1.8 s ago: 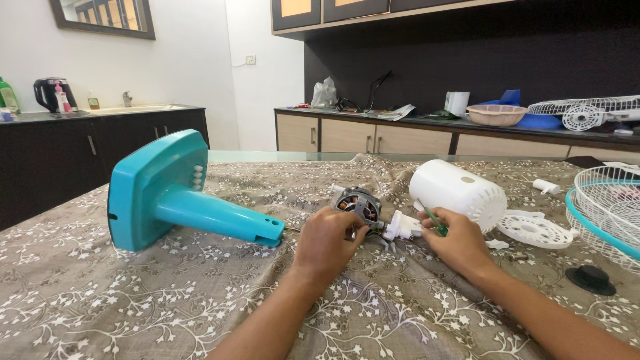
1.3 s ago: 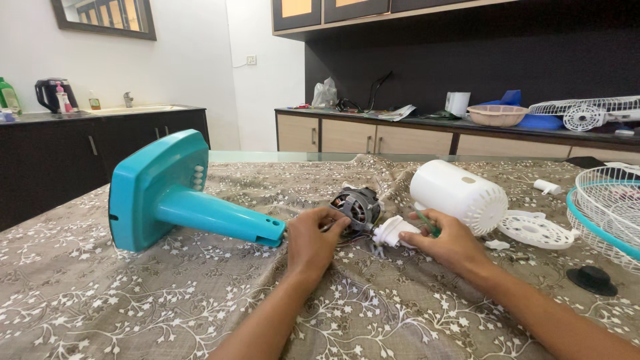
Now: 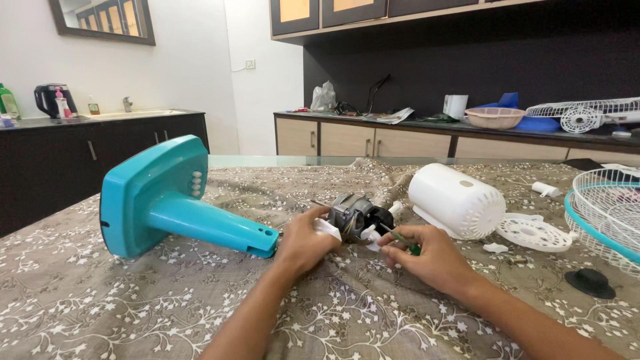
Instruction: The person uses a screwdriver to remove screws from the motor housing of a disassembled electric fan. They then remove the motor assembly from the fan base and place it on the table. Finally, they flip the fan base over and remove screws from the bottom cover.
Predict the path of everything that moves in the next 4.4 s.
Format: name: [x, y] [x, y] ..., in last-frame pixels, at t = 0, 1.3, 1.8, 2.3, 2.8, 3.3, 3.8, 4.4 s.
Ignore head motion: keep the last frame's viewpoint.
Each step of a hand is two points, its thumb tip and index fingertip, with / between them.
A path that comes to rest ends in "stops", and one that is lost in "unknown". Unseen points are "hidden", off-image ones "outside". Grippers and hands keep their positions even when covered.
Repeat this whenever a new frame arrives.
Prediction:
fan motor assembly: [357, 218] [357, 218] [358, 216] [358, 208] [352, 204] [349, 208] [342, 206] [328, 194]
green-handled screwdriver: [403, 240] [414, 232] [405, 232] [418, 216] [407, 220] [410, 223] [396, 224] [399, 225]
left hand: [335, 246]/[326, 211] [335, 247]/[318, 207] [343, 237]/[322, 200] [341, 225]/[332, 198] [323, 212]/[320, 196] [355, 249]/[323, 194] [358, 224]/[312, 190] [348, 207]/[297, 189]
right hand: [384, 251]/[379, 245] [393, 242]/[401, 215] [382, 238]/[388, 206] [401, 239]/[396, 198] [396, 234]/[393, 199] [404, 220]/[389, 201] [391, 228]/[386, 198] [389, 233]/[396, 215]

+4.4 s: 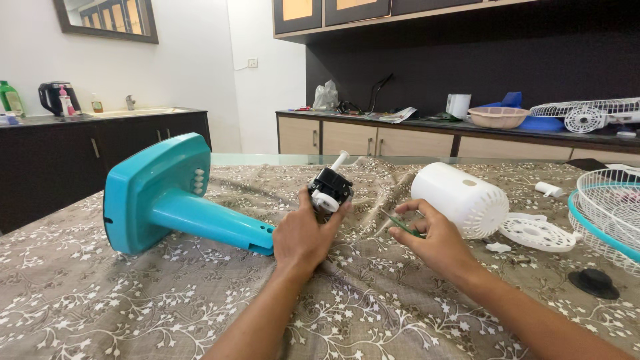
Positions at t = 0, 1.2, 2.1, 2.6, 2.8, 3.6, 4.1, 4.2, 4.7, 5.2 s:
fan motor assembly: [330, 193] [352, 208] [321, 190] [322, 193] [328, 193] [341, 196] [351, 195] stops
green-handled screwdriver: [401, 224] [409, 228] [386, 224] [382, 218] [387, 216] [417, 190] [408, 182] [410, 180] [410, 178] [400, 173]
left hand: [351, 206]/[299, 188] [360, 233]/[321, 190] [337, 195]/[317, 209] [338, 195]/[322, 205] [345, 199]/[311, 194] [368, 209]/[334, 185] [373, 216]/[341, 182] stops
right hand: [391, 232]/[398, 214] [391, 223]/[374, 217] [393, 234]/[383, 220] [383, 229]/[378, 213] [389, 231]/[389, 214] [410, 193]/[406, 189] [404, 189]/[398, 180] [404, 184]/[397, 175] [403, 182]/[399, 175] [396, 184]/[390, 176]

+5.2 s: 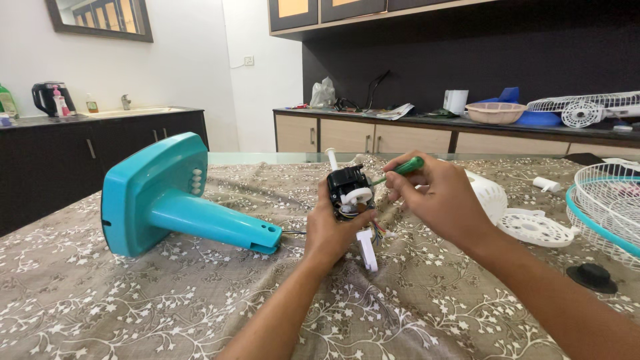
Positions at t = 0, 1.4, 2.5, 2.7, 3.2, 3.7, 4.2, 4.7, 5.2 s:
fan motor assembly: [350, 193] [361, 192] [364, 191] [365, 192] [365, 191] [366, 192] [354, 191] stops
green-handled screwdriver: [398, 171] [402, 163] [406, 169] [407, 164] [394, 177] [396, 178] [386, 178] [388, 170] [395, 170]
left hand: [374, 216]/[336, 180] [378, 217]/[346, 179] [381, 216]/[353, 180] [380, 216]/[353, 182] [380, 217]/[352, 180] [380, 218]/[351, 178] [384, 213]/[336, 177] [379, 209]/[349, 181] [381, 211]/[351, 183]
right hand: [393, 182]/[388, 174] [390, 172]/[398, 168] [395, 175]/[400, 175] [391, 170]/[398, 180] [397, 173]/[405, 169] [396, 175]/[410, 181] [391, 174]/[392, 179] stops

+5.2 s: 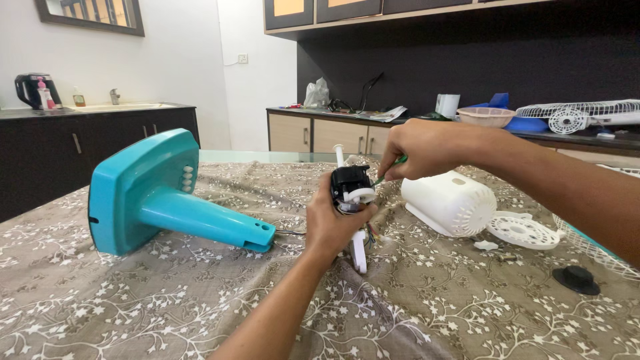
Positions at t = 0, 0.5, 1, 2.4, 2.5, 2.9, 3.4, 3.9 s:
fan motor assembly: [352, 189] [351, 189] [359, 189] [354, 190] [350, 190] [322, 199] [316, 198] [335, 207]
green-handled screwdriver: [389, 169] [377, 181] [383, 182] [401, 175] [391, 188] [377, 199] [370, 235] [387, 219]
left hand: [375, 210]/[345, 181] [373, 209]/[345, 183] [381, 213]/[350, 180] [377, 210]/[349, 183] [371, 208]/[340, 180] [354, 204]/[312, 186] [340, 190]/[286, 193] [316, 186]/[328, 197]
right hand: [390, 181]/[382, 178] [392, 182]/[372, 183] [400, 178]/[382, 184] [397, 185]/[400, 181] [390, 185]/[398, 193] [382, 196]/[390, 212] [352, 252]/[369, 232] [382, 225]/[383, 212]

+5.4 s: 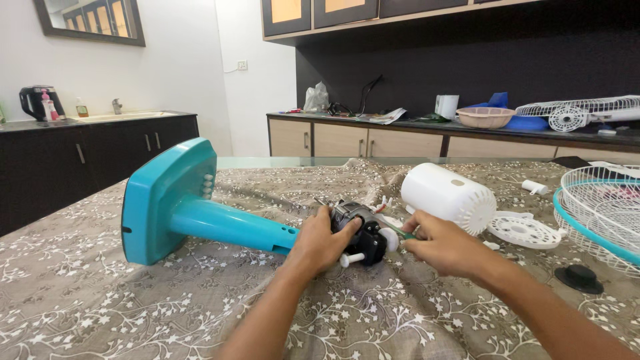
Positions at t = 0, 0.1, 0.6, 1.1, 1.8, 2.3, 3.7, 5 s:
green-handled screwdriver: [400, 232] [403, 237] [401, 242] [402, 241] [407, 244] [407, 244] [396, 244] [390, 241]
left hand: [359, 222]/[331, 219] [361, 224]/[328, 222] [362, 222]/[327, 219] [363, 221]/[325, 212] [364, 222]/[327, 217] [364, 222]/[326, 216] [362, 220]/[333, 201] [357, 223]/[329, 201]
right hand: [406, 244]/[408, 233] [408, 248]/[409, 235] [403, 252]/[409, 252] [405, 250]/[410, 245] [404, 253]/[410, 244] [403, 252]/[410, 244] [404, 239]/[401, 252] [387, 249]/[394, 257]

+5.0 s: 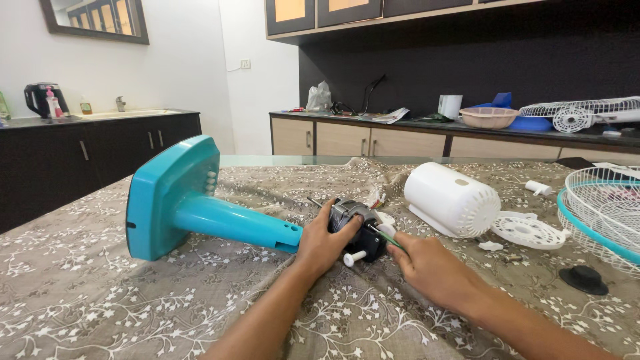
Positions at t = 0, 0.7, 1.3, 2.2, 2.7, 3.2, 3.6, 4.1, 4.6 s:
right hand: [389, 248]/[396, 256] [386, 246]/[393, 262] [396, 241]/[396, 259] [391, 239]/[401, 260] [389, 244]/[400, 255] [409, 246]/[407, 259] [410, 251]/[400, 264] [403, 247]/[393, 262] [403, 241]/[396, 260]

